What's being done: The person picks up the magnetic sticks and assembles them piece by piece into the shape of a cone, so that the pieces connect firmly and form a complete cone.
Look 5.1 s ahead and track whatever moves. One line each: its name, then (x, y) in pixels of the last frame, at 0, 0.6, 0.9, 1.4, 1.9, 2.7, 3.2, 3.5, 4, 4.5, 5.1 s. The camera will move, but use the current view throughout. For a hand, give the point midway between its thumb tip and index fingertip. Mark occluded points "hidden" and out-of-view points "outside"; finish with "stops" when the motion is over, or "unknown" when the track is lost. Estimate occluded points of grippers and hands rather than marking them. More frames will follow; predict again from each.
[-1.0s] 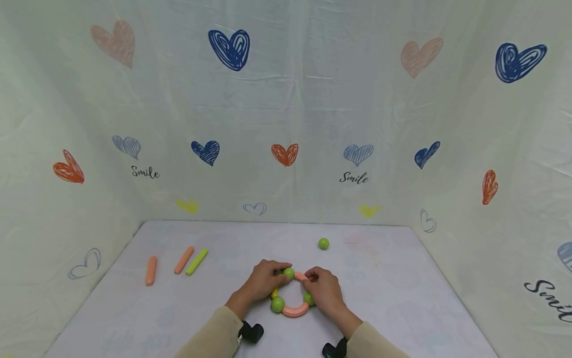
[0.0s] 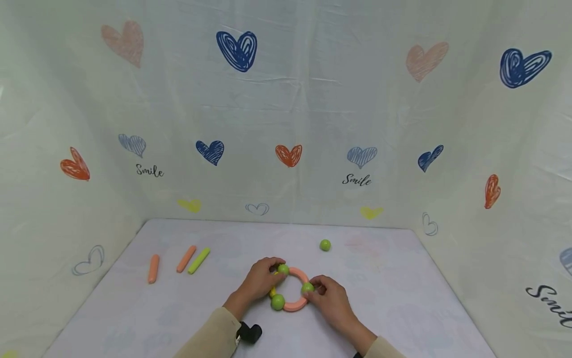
straight pink magnetic stick: (154, 268) (154, 268) (154, 268) (154, 268) (154, 268) (154, 268) (154, 268) (154, 265) (162, 268) (162, 268) (165, 249)
left hand: (283, 272) (282, 273) (282, 273) (281, 273) (277, 269) (194, 251) (150, 262) (149, 268) (150, 271) (150, 272) (156, 255)

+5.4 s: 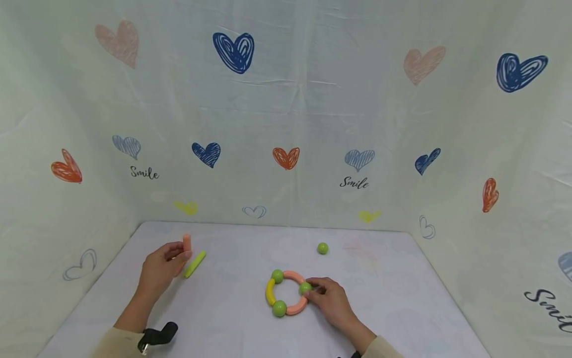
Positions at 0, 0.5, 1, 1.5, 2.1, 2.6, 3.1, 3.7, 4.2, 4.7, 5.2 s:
straight pink magnetic stick: (187, 245) (240, 245) (270, 253) (279, 260) (279, 260) (286, 259) stops
straight pink magnetic stick: (181, 262) (181, 262) (181, 262) (181, 262) (181, 262) (181, 262) (181, 262) (183, 259) (179, 260) (179, 259) (175, 251)
left hand: (181, 251) (236, 252) (267, 260) (275, 266) (277, 268) (254, 270) (215, 257) (173, 259) (164, 263) (168, 264) (166, 256)

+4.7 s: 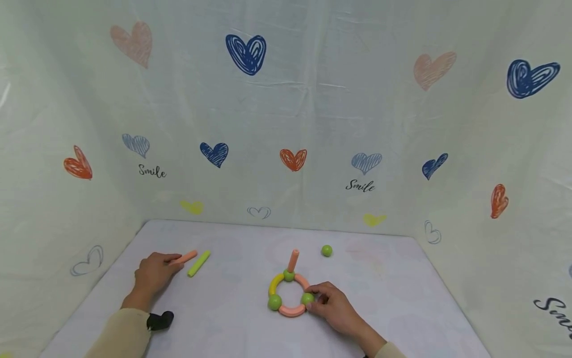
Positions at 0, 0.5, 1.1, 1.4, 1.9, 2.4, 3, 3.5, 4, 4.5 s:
straight pink magnetic stick: (293, 261) (293, 261) (293, 261) (293, 261) (295, 261) (298, 261) (299, 261) (304, 266) (308, 268) (310, 267)
straight pink magnetic stick: (184, 258) (181, 249) (191, 249) (210, 249) (243, 262) (269, 275) (275, 282) (275, 278) (278, 276) (282, 271)
left hand: (173, 262) (171, 254) (184, 254) (204, 254) (239, 267) (268, 281) (273, 290) (272, 289) (275, 286) (278, 282)
right hand: (302, 303) (301, 303) (301, 303) (301, 304) (300, 304) (300, 306) (300, 306) (298, 307) (300, 279) (301, 282)

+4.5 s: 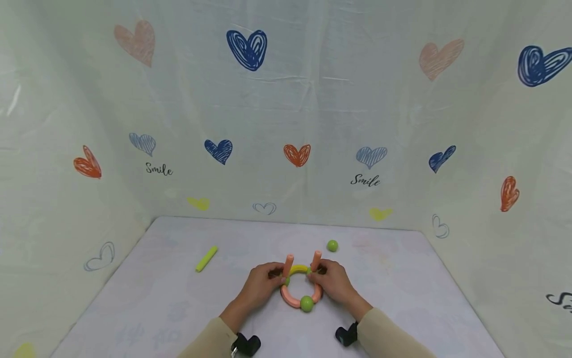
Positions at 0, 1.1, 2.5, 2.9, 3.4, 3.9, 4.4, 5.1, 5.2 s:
straight lime green magnetic stick: (206, 259) (211, 253) (209, 259) (208, 260) (209, 253) (243, 257) (286, 276) (303, 287) (303, 288)
left hand: (284, 276) (207, 252) (202, 263) (200, 264) (201, 259) (240, 265) (284, 284) (302, 296) (301, 297)

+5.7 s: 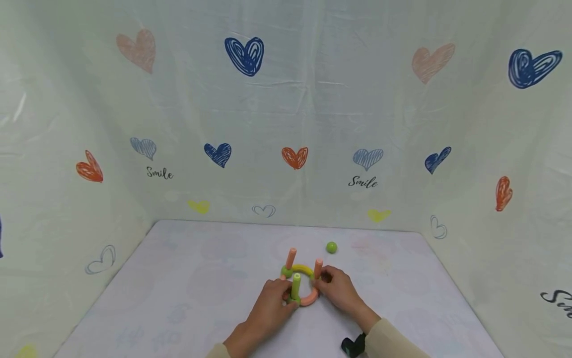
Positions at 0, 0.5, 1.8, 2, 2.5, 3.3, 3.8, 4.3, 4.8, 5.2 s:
straight lime green magnetic stick: (296, 286) (281, 280) stops
green magnetic ball: (332, 248) (332, 248) (332, 248) (332, 248) (332, 248) (331, 247) (331, 246) (331, 245) (327, 241) (319, 239)
left hand: (295, 302) (279, 294) stops
right hand: (311, 282) (308, 290) (306, 292) (306, 293) (330, 262) (327, 243) (328, 248) (329, 248) (325, 244) (316, 241)

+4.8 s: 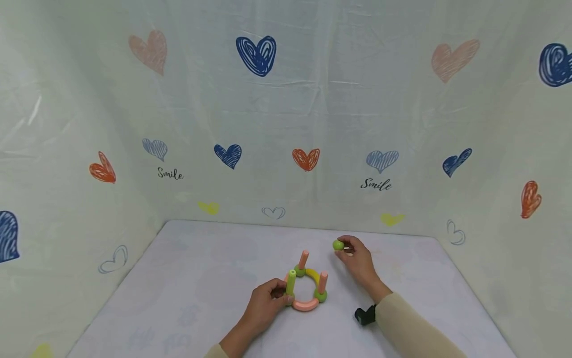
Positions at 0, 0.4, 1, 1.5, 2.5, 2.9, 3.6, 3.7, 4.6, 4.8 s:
green magnetic ball: (338, 245) (330, 242) (312, 244) (309, 248) (303, 261) stops
left hand: (289, 297) (289, 297) (290, 297) (289, 296) (292, 292) (292, 291) (292, 291) (291, 289) (304, 262) (305, 263)
right hand: (336, 247) (327, 245) (309, 246) (305, 251) (300, 263) (300, 264) (303, 263) (310, 262) (316, 290) (314, 289)

